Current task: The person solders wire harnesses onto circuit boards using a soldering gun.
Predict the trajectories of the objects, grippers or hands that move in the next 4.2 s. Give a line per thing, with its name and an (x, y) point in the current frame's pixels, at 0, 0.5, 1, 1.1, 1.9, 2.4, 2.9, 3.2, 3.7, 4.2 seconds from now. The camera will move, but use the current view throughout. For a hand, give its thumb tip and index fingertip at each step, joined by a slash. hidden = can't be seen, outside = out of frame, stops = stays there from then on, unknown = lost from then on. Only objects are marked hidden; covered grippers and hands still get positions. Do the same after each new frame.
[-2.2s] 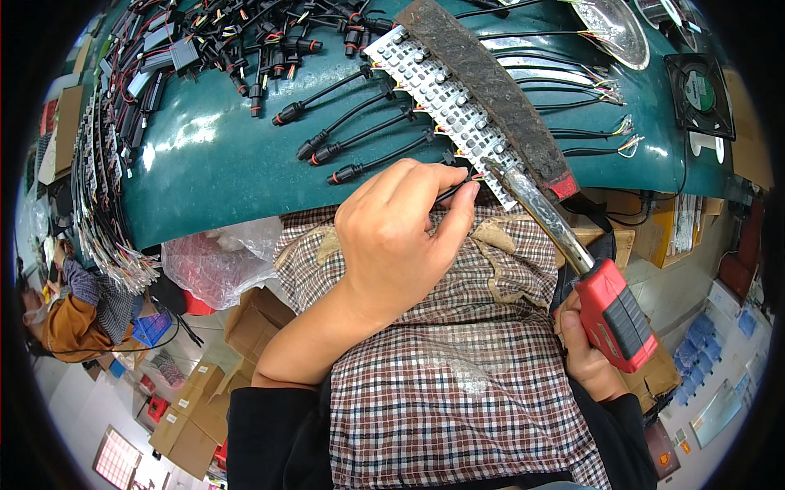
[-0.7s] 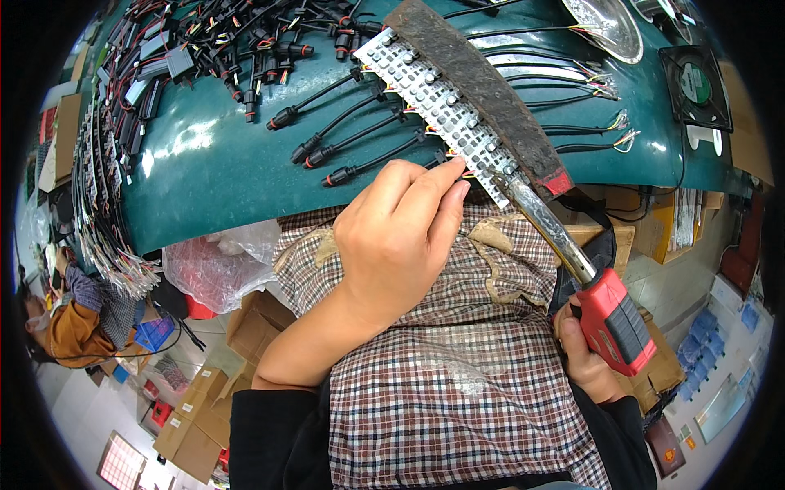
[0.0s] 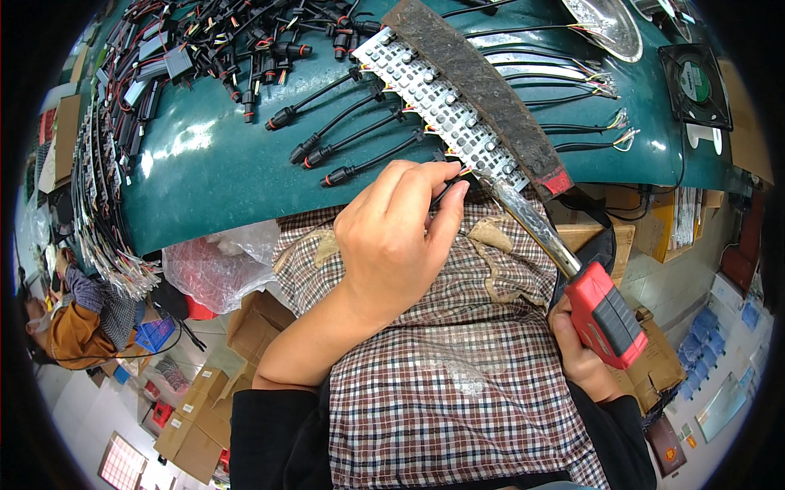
red soldering gun: (592, 294) (596, 301) (603, 302) (604, 303) (601, 300) (601, 303) (596, 306) (592, 303) (596, 306) (609, 310)
right hand: (546, 321)/(553, 298) (546, 327)/(554, 307) (552, 325)/(559, 306) (552, 325)/(558, 306) (551, 327)/(557, 307) (550, 329)/(557, 309) (548, 329)/(556, 308) (545, 327)/(553, 306) (546, 329)/(553, 309) (552, 330)/(556, 315)

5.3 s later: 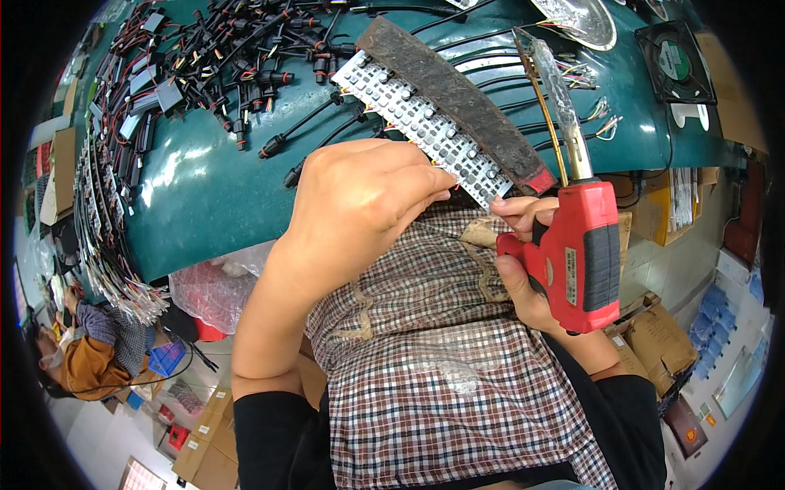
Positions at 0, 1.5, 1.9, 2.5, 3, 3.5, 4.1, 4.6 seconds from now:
red soldering gun: (577, 224) (562, 222) (560, 219) (561, 216) (561, 215) (560, 214) (562, 214) (571, 211)
black connector cable: hidden hidden hidden hidden (389, 188) (419, 195) hidden hidden
left hand: (437, 192)/(444, 176) (439, 189)/(442, 178) (440, 189)/(442, 179) (438, 194)/(443, 179) (433, 195)/(430, 173) (435, 192)/(428, 176) (440, 194)/(440, 181) (440, 193)/(446, 180)
right hand: (491, 259)/(517, 214) (477, 257)/(503, 223) (491, 250)/(507, 218) (478, 252)/(499, 218) (479, 251)/(502, 215) (479, 252)/(500, 210) (479, 251)/(501, 216) (490, 252)/(501, 226)

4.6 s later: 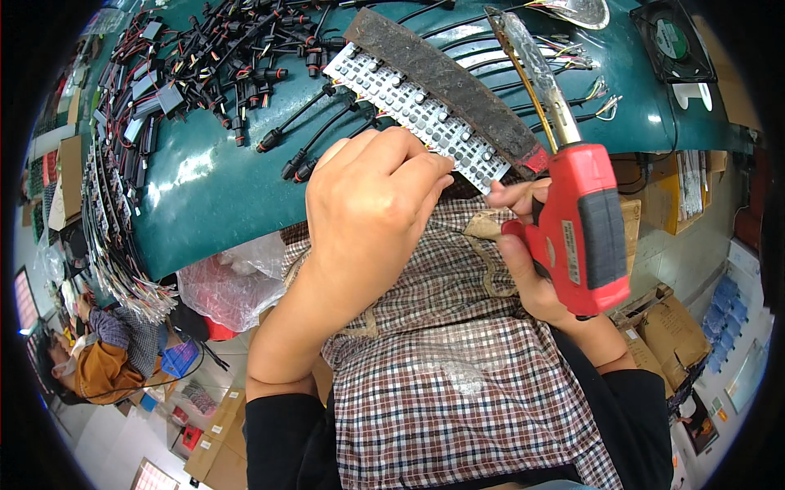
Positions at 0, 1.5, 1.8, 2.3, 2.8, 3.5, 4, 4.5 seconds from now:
red soldering gun: (577, 195) (593, 285) (599, 292) (604, 294) (628, 288) (630, 278) (633, 273) (632, 259)
right hand: (493, 240)/(504, 212) (551, 317)/(556, 295) (551, 323)/(558, 298) (556, 323)/(560, 300) (576, 313)/(586, 294) (583, 303)/(586, 282) (582, 299)/(586, 278) (586, 286)/(589, 265)

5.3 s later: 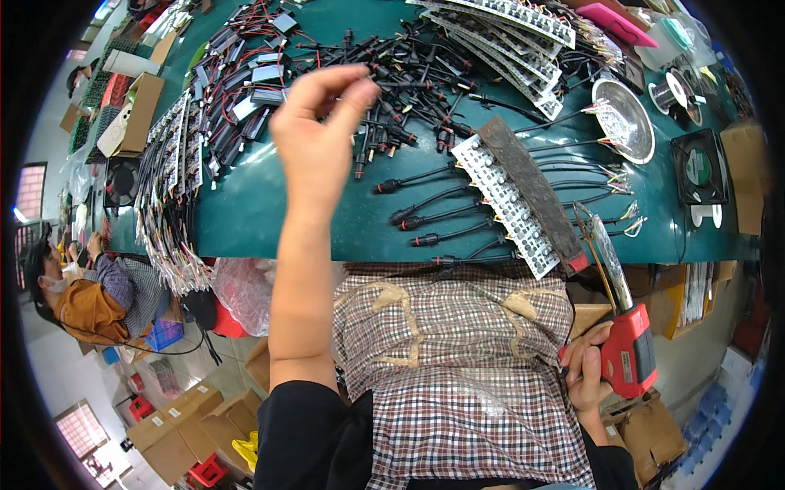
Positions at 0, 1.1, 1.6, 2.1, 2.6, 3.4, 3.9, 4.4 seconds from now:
red soldering gun: (626, 333) (626, 301) (658, 298) (637, 287) (638, 283) (632, 271) stops
black connector cable: hidden (504, 321) (511, 343) (506, 315) (539, 316) (537, 309) (535, 302) (534, 310)
left hand: (364, 87)/(360, 73) (533, 328)/(531, 307) (537, 350)/(540, 333) (532, 318)/(526, 300) (538, 318)/(538, 308) (533, 315)/(534, 303) stops
right hand: (591, 347)/(593, 333) (543, 326)/(569, 300) (545, 337)/(604, 288) (549, 316)/(589, 285) (554, 315)/(590, 284) (550, 312)/(591, 268) (552, 311)/(587, 278) (551, 307)/(585, 275)

